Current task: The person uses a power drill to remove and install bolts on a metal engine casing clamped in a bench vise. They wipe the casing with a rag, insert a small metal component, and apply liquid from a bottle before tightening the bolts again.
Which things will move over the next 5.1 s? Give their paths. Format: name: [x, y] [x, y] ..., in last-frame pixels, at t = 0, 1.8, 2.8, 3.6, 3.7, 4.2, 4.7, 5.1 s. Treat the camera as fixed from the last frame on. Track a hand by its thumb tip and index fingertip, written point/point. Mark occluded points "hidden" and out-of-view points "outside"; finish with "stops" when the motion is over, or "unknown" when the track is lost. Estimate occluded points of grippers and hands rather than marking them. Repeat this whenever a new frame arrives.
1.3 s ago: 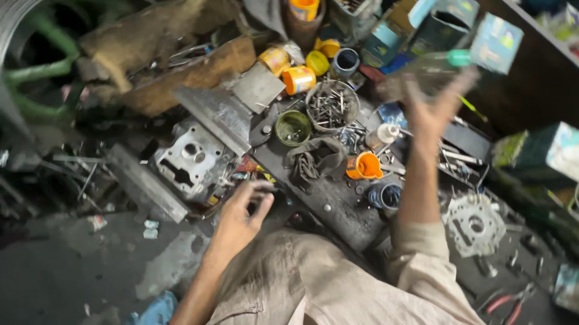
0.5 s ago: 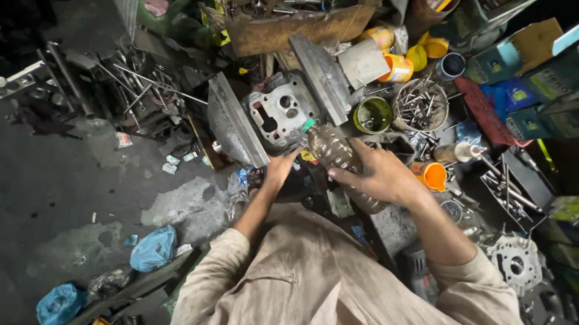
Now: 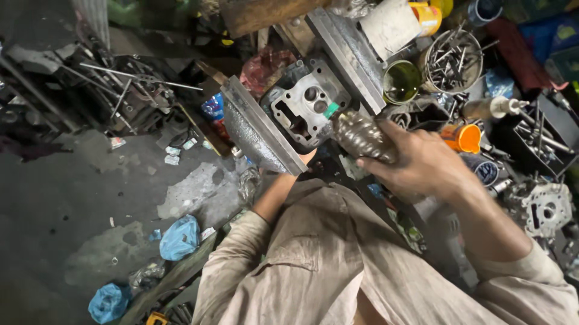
plastic bottle with green cap: [366, 140] [536, 70] [524, 54] stops
gray power drill: [443, 233] [443, 233] [443, 233] [443, 233] [443, 233] [443, 233] [443, 233] [494, 207]
dirty gray rag: [414, 117] [414, 117] [414, 117] [414, 117] [414, 117] [401, 113] [410, 121] [410, 121]
left hand: [301, 119]/[314, 114] [291, 125]/[286, 121] [308, 127]/[300, 115] [315, 138]/[309, 120] [311, 138]/[306, 122] [312, 147]/[314, 143] [310, 155]/[309, 141] [330, 157]/[319, 146]
right hand: [360, 165]/[380, 135] [542, 48]/[551, 47] [313, 136]/[322, 95] [360, 148]/[369, 140] [370, 143]/[381, 137] [371, 132]/[387, 124] [405, 157]/[412, 154] [430, 186]/[463, 191]

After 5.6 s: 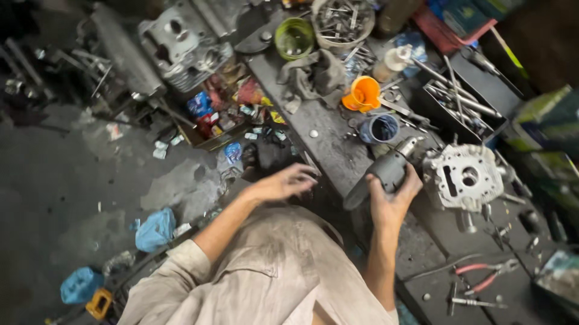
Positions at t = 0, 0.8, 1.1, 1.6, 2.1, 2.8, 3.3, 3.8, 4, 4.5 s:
gray power drill: [384, 174] [266, 138] [266, 135] [265, 123] [260, 123] [260, 124] [258, 120] [259, 117] [261, 117] [267, 122]
left hand: [307, 184]/[314, 169] [269, 134]/[270, 119] [273, 122]/[271, 120] [270, 113]/[268, 109] [266, 108]/[264, 107] [266, 101]/[264, 102] [261, 96]/[259, 96] [260, 102]/[259, 95] [261, 109]/[260, 99] [263, 119]/[258, 111]
right hand: [368, 174]/[406, 160] [293, 164]/[291, 163] [283, 155]/[283, 160] [286, 145]/[290, 151] [272, 150]/[285, 152] [278, 148]/[278, 151] [277, 145]/[279, 149] [278, 138]/[290, 135] [280, 138]/[291, 135] [290, 145]/[294, 141]

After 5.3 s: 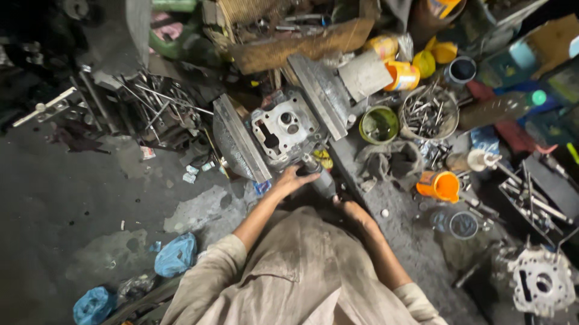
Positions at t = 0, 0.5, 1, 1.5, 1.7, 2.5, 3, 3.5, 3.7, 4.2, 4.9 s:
gray power drill: [321, 181] [316, 171] [315, 170] [317, 169] [318, 173] stops
left hand: [317, 177]/[307, 163] [313, 168]/[299, 160] [312, 162]/[296, 154] [314, 165]/[297, 156] [316, 167]/[297, 157] [319, 170]/[301, 160] stops
right hand: [334, 198]/[332, 193] [327, 188]/[322, 190] [324, 184]/[324, 196] [325, 186]/[323, 185] [328, 189]/[325, 193] [330, 191]/[328, 190] stops

